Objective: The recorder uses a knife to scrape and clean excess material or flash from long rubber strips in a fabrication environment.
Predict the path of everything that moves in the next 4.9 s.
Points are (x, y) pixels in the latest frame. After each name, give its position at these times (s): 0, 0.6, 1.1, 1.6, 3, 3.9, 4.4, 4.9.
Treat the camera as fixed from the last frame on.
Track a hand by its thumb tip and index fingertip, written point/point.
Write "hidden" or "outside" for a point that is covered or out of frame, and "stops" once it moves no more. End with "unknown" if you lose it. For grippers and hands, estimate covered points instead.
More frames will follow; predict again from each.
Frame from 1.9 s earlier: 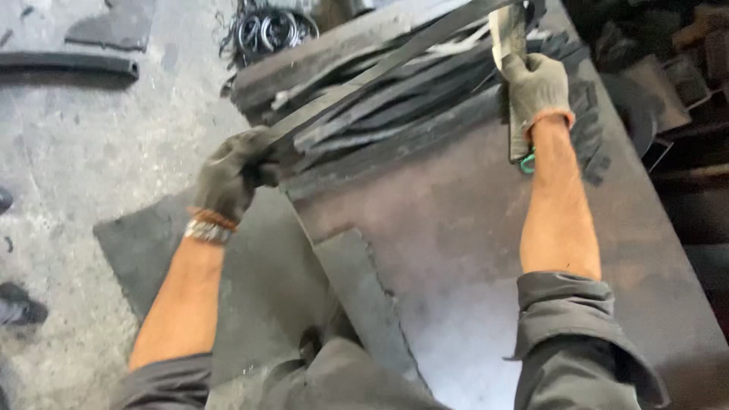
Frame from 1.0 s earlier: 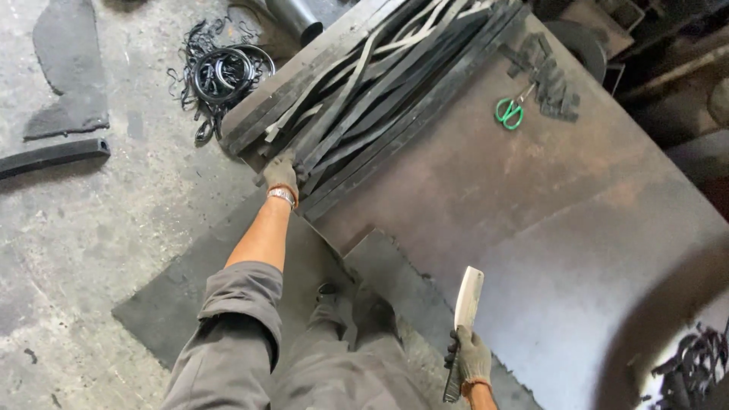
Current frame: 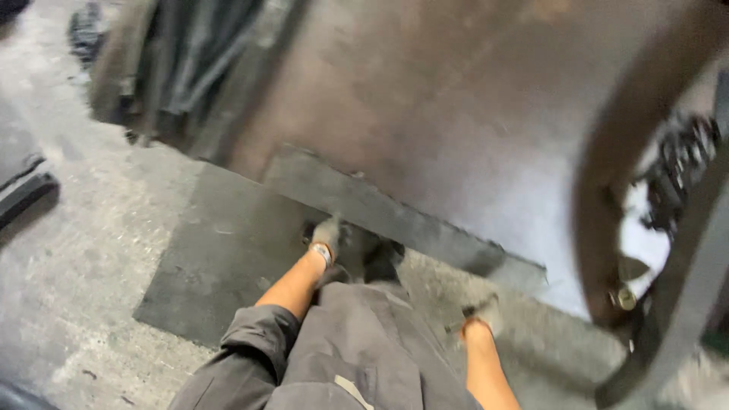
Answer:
long steel knife: (484, 305) (477, 279) (476, 269) (473, 268) (475, 269) (470, 263) (548, 257) (415, 214)
ragged-edged rubber sheet: (399, 222) (395, 200) (397, 197) (410, 199) (422, 199) (393, 192) (404, 212) (342, 224)
left hand: (333, 224)/(337, 220) (311, 210)/(309, 196) (318, 198)/(309, 199) (321, 183)/(326, 185) (341, 185)/(347, 192) (330, 200)/(342, 194) (332, 197)/(332, 205) (323, 203)/(326, 210)
right hand: (485, 282)/(474, 290) (484, 266)/(463, 263) (475, 254)/(461, 250) (471, 254)/(461, 249) (475, 261)/(465, 253) (466, 252)/(454, 251) (536, 257)/(527, 260) (406, 228)/(408, 233)

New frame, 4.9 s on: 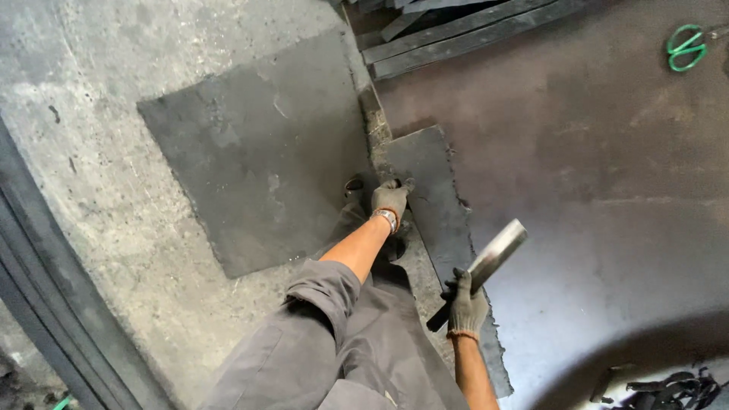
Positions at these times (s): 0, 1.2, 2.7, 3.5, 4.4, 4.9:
long steel knife: (481, 269) (456, 255) (474, 308) (470, 342) (469, 349) (443, 258)
ragged-edged rubber sheet: (450, 245) (437, 221) (410, 141) (399, 134) (419, 150) (396, 164)
left hand: (411, 181)/(404, 187) (394, 168)/(383, 182) (414, 196)/(401, 194) (426, 240)/(422, 242) (445, 259)/(439, 264) (383, 162)/(372, 171)
right hand: (466, 274)/(456, 274) (441, 258)/(434, 265) (460, 306)/(448, 302) (458, 336)/(449, 327) (454, 345)/(451, 348) (441, 273)/(429, 282)

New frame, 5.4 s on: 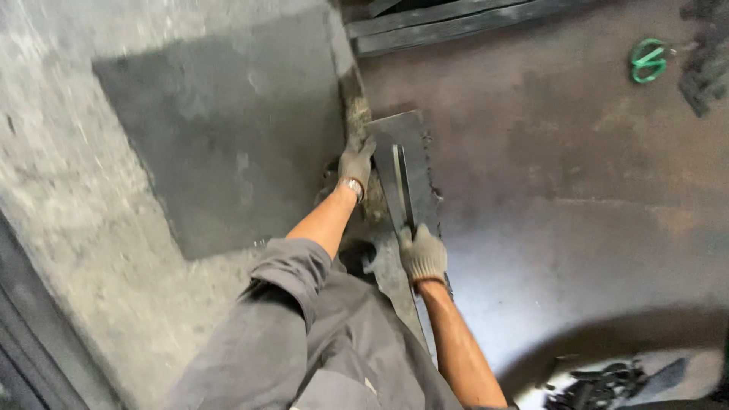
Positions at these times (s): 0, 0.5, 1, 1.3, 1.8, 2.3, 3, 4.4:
long steel knife: (404, 205) (351, 143) (346, 140) (345, 136) (350, 135) (357, 141) (369, 185) (381, 224)
ragged-edged rubber sheet: (421, 222) (374, 204) stops
long narrow rubber strip: hidden hidden hidden hidden hidden (365, 149) (358, 160) (341, 178)
left hand: (373, 145)/(363, 136) (355, 160)/(353, 166) (348, 152)/(353, 166) (359, 153)/(365, 162) (357, 141)/(361, 144) (354, 147)/(357, 147) (337, 148)/(342, 149) (290, 144)/(294, 146)
right hand: (405, 231)/(412, 244) (352, 161)/(367, 170) (350, 158)/(365, 168) (348, 157)/(363, 165) (352, 151)/(365, 158) (362, 163)/(371, 170) (376, 196)/(383, 202) (383, 239)/(390, 247)

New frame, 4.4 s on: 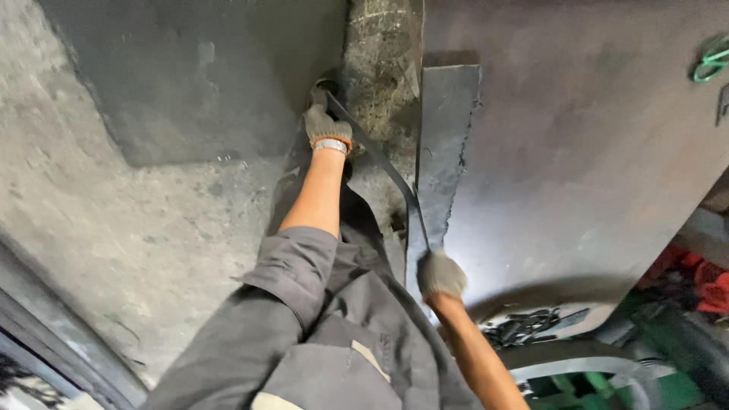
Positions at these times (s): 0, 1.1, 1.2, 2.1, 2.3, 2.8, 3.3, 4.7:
long steel knife: (424, 231) (439, 139) (440, 137) (436, 156) (431, 207) (441, 218) (445, 209) (449, 191)
long narrow rubber strip: (376, 154) (410, 126) (415, 124) (412, 144) (388, 131) (387, 137) (402, 119) (413, 148)
left hand: (317, 96)/(320, 99) (425, 150)/(418, 163) (420, 150)/(418, 156) (411, 153)/(409, 145) (396, 160)/(393, 151) (373, 152)/(371, 156) (394, 127)/(394, 123) (423, 160)/(422, 157)
right hand: (426, 253)/(430, 260) (440, 167)/(448, 173) (440, 164)/(450, 172) (439, 197)/(443, 202) (436, 230)/(439, 241) (444, 237)/(445, 247) (451, 227)/(448, 245) (449, 228)/(449, 235)

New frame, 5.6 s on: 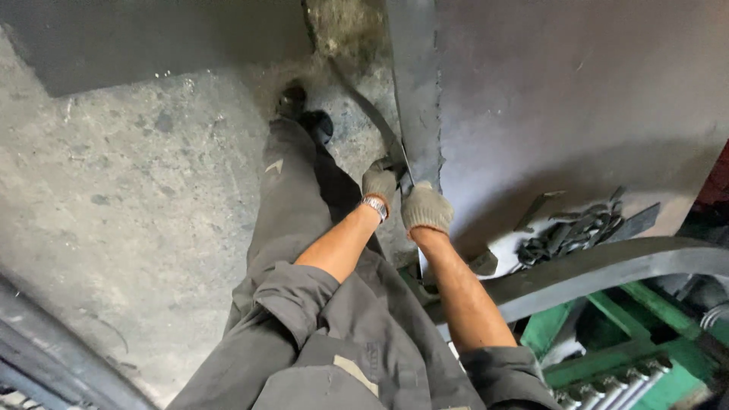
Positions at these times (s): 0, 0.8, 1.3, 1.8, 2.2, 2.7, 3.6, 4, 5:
long steel knife: (410, 177) (435, 188) (428, 191) (421, 173) (425, 186) (414, 190) (357, 199) (375, 230) outside
long narrow rubber strip: (382, 123) (388, 142) (385, 112) (385, 109) (379, 115) (353, 109) (215, 341) outside outside
left hand: (397, 167)/(399, 157) (412, 166)/(415, 168) (404, 167)/(403, 159) (410, 151)/(410, 146) (400, 150)/(402, 143) (381, 131)/(383, 130) (193, 383)/(216, 359) outside/(150, 408) outside
right hand: (417, 194)/(423, 202) (441, 227)/(446, 232) (435, 210)/(440, 219) (428, 198)/(433, 207) (429, 207)/(434, 214) (424, 210)/(431, 218) (372, 224)/(383, 222) (405, 272)/(410, 260) outside

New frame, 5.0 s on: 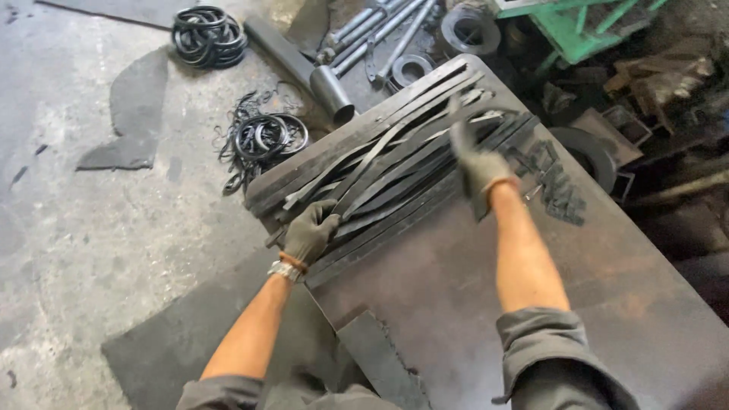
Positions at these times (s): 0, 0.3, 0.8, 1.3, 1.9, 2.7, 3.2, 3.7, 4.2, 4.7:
long steel knife: (465, 154) (414, 314) (407, 359) (455, 401) outside outside outside outside (483, 403) (521, 356)
long narrow rubber strip: (370, 162) (377, 198) (403, 186) hidden hidden hidden hidden hidden hidden hidden
triangular grey sharpening stone: (324, 300) (324, 300) (324, 300) (324, 300) (324, 300) outside outside (529, 343) (529, 359) (529, 359)
left hand: (337, 219)/(335, 208) (339, 245)/(334, 242) (390, 257)/(391, 254) (423, 356)/(422, 352) outside outside outside/(537, 409) (501, 335)/(519, 326) (469, 389)/(476, 364) (433, 389)/(440, 360)
right hand: (465, 163)/(467, 170) (412, 320)/(407, 332) (399, 368)/(389, 378) (432, 403)/(423, 402) outside unknown

